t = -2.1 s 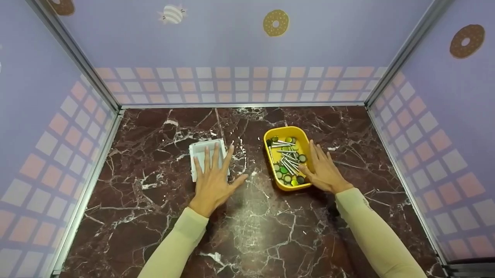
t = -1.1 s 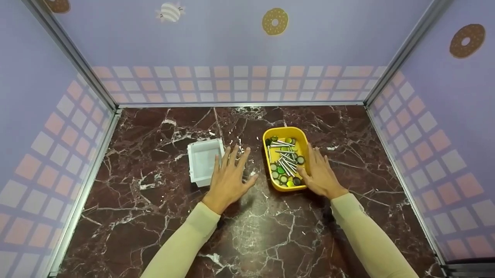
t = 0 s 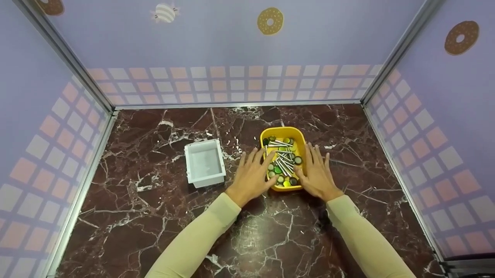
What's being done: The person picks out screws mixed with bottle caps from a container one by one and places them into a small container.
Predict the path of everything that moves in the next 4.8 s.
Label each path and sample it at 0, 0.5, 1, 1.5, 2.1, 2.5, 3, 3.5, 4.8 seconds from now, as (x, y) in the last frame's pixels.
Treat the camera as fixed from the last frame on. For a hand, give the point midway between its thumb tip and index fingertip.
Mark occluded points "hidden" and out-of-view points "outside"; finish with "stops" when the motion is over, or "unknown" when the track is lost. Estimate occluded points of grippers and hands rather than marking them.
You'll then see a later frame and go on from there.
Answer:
left hand: (273, 159) (280, 160) (281, 161) (280, 163) (283, 163) (281, 162) (279, 160) (278, 161) (270, 150)

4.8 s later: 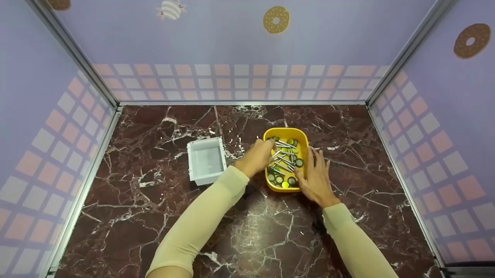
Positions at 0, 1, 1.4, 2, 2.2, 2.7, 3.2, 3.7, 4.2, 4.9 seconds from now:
silver screw: (275, 154) (252, 146) (238, 144) (219, 142) (212, 143) (209, 151) hidden hidden hidden hidden
left hand: (272, 150) (249, 144) (236, 142) (216, 140) (211, 140) (205, 148) (208, 154) (211, 155) (209, 152) (217, 136)

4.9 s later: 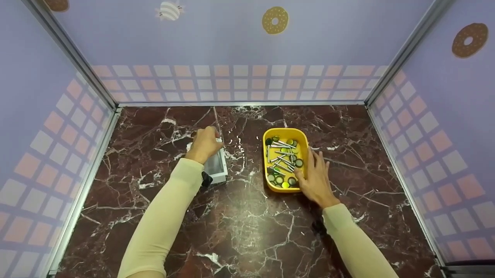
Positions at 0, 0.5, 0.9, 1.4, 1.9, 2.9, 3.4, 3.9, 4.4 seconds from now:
left hand: (217, 137) (235, 137) (253, 139) (271, 149) (280, 159) (279, 166) stops

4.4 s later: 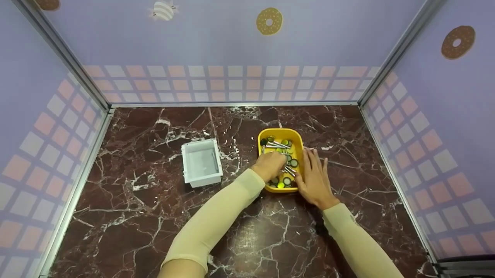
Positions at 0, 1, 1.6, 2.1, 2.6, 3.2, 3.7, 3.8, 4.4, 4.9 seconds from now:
silver screw: hidden (277, 160) (265, 157) (247, 154) (231, 151) (214, 150) (204, 153) (203, 153) (205, 154) hidden
left hand: (277, 168) (272, 155) (261, 153) (244, 150) (229, 147) (211, 147) (201, 149) (201, 149) (200, 152) (202, 153)

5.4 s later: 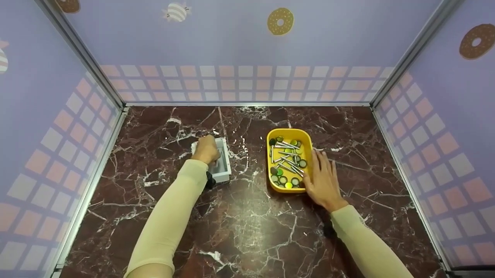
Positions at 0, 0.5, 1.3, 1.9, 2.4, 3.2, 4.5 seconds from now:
left hand: (212, 153) (213, 153) (214, 147) (227, 136) (249, 138) (279, 151) unknown

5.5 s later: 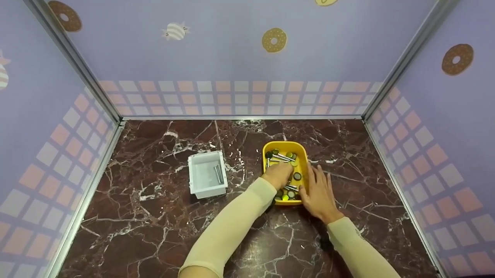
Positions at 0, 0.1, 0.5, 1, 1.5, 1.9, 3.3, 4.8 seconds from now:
silver screw: hidden hidden hidden (290, 175) (288, 173) (282, 169) (238, 161) (210, 176)
left hand: (284, 176) (285, 177) (285, 174) (285, 171) (284, 168) (281, 164) (234, 155) (205, 165)

